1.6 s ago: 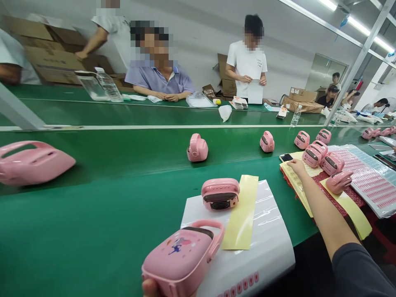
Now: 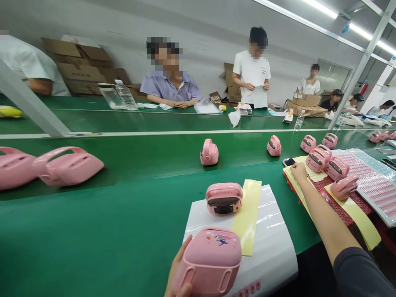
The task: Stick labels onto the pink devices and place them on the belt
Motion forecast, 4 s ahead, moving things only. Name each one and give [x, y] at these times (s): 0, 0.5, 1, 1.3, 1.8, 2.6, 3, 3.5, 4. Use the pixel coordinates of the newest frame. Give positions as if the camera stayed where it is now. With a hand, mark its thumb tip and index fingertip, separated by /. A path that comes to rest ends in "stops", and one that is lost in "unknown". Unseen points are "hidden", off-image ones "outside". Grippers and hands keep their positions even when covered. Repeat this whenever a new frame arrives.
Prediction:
pink device with handle: hidden hidden [213, 256] [223, 251] [219, 256] [205, 257] [204, 262] [202, 260] [211, 266]
right hand: [290, 166]/[292, 165] [288, 166]/[290, 166] [283, 162]/[283, 166] [239, 223]/[245, 222] [221, 252]/[227, 250] [264, 269]/[256, 257] [271, 290]/[256, 290] [251, 257]/[262, 231] [233, 254]/[245, 229]

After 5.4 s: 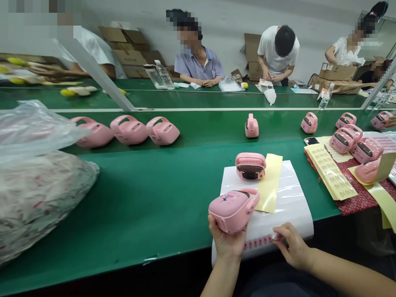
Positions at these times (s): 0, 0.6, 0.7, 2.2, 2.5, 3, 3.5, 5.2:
pink device with handle: [232, 210] [261, 227] [261, 227] [267, 236] [268, 226] [279, 126] [285, 126] [285, 126]
left hand: [212, 212]/[223, 197] [259, 250]/[256, 205] [259, 249]/[255, 205] [270, 266]/[265, 218] [270, 262]/[259, 205] [223, 173]/[221, 173] unknown
right hand: [279, 237]/[274, 226] [264, 217]/[256, 190] [264, 217]/[256, 191] [268, 200]/[260, 180] [271, 193]/[266, 178] [284, 121]/[288, 113] [259, 118]/[267, 111] [319, 147]/[321, 147]

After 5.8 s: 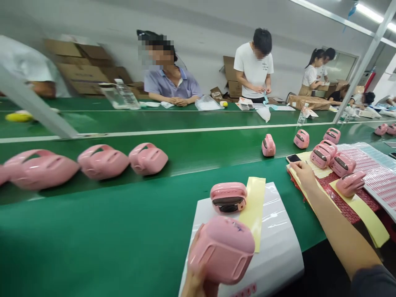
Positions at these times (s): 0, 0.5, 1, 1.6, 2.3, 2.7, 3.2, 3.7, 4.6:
pink device with handle: hidden [228, 248] [227, 249] [218, 253] [215, 248] [210, 248] [218, 260] stops
right hand: [290, 162]/[290, 169] [232, 238]/[239, 244] [234, 237]/[237, 247] [267, 269]/[260, 253] outside [262, 289]/[255, 272] [234, 251]/[251, 218] [237, 247]/[253, 221] [236, 246]/[246, 219]

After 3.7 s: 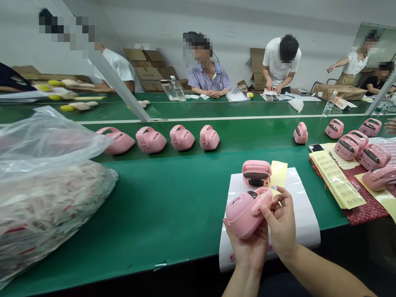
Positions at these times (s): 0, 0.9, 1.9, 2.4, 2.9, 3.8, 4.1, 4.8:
pink device with handle: [249, 212] [249, 213] [237, 209] [261, 233] [262, 234] [264, 237] [263, 238] [265, 244]
left hand: [231, 214]/[245, 201] [230, 215]/[244, 200] [220, 215]/[228, 200] [256, 261]/[251, 218] [263, 261]/[259, 218] [269, 261]/[258, 216] [269, 263]/[258, 215] [271, 267]/[260, 220]
right hand: [263, 205]/[277, 189] [263, 205]/[270, 186] [277, 245]/[277, 224] [271, 223]/[264, 191] [272, 225]/[264, 197] [269, 225]/[263, 201] [271, 223]/[264, 206] [267, 204]/[265, 192]

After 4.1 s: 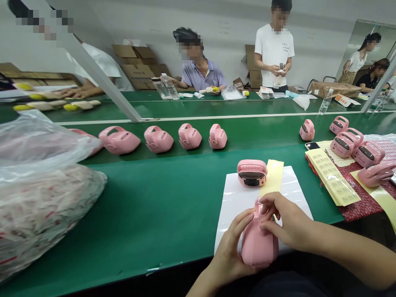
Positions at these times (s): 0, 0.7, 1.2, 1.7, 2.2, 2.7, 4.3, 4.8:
pink device with handle: [259, 238] [261, 240] [287, 156] [275, 133] [285, 130] stops
white sheet of pink labels: [264, 214] [264, 214] [264, 214] [264, 214] [266, 220] [269, 218] [266, 195] [266, 195]
left hand: [264, 264]/[252, 217] [266, 269]/[253, 221] [247, 217]/[251, 197] unknown
right hand: [265, 224]/[257, 207] [262, 204]/[260, 192] [302, 144]/[305, 134] [275, 126]/[277, 122] [281, 194]/[278, 175] [281, 182]/[281, 166] [315, 147]/[315, 151] [316, 149]/[318, 151]

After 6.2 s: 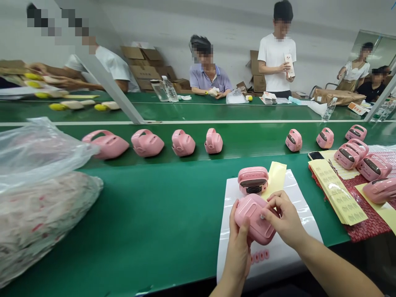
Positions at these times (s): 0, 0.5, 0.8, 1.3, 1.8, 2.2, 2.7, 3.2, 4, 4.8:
pink device with handle: [255, 219] [254, 218] [255, 217] [257, 217] [257, 217] [258, 220] [232, 221] [225, 220] [229, 229] [241, 229]
left hand: [243, 211]/[237, 201] [241, 210]/[237, 201] [241, 212]/[240, 200] [256, 215]/[242, 199] [254, 212]/[244, 200] [245, 220]/[240, 208] [206, 224]/[221, 210] [210, 231]/[218, 209] [204, 235]/[216, 217] [213, 242]/[238, 213]
right hand: [261, 210]/[264, 216] [265, 208]/[265, 213] [269, 207]/[267, 194] [271, 210]/[270, 196] [272, 210]/[271, 196] [274, 209]/[271, 194] [271, 258]/[261, 241] [270, 259]/[255, 237] [272, 264]/[261, 252] [254, 227]/[267, 210]

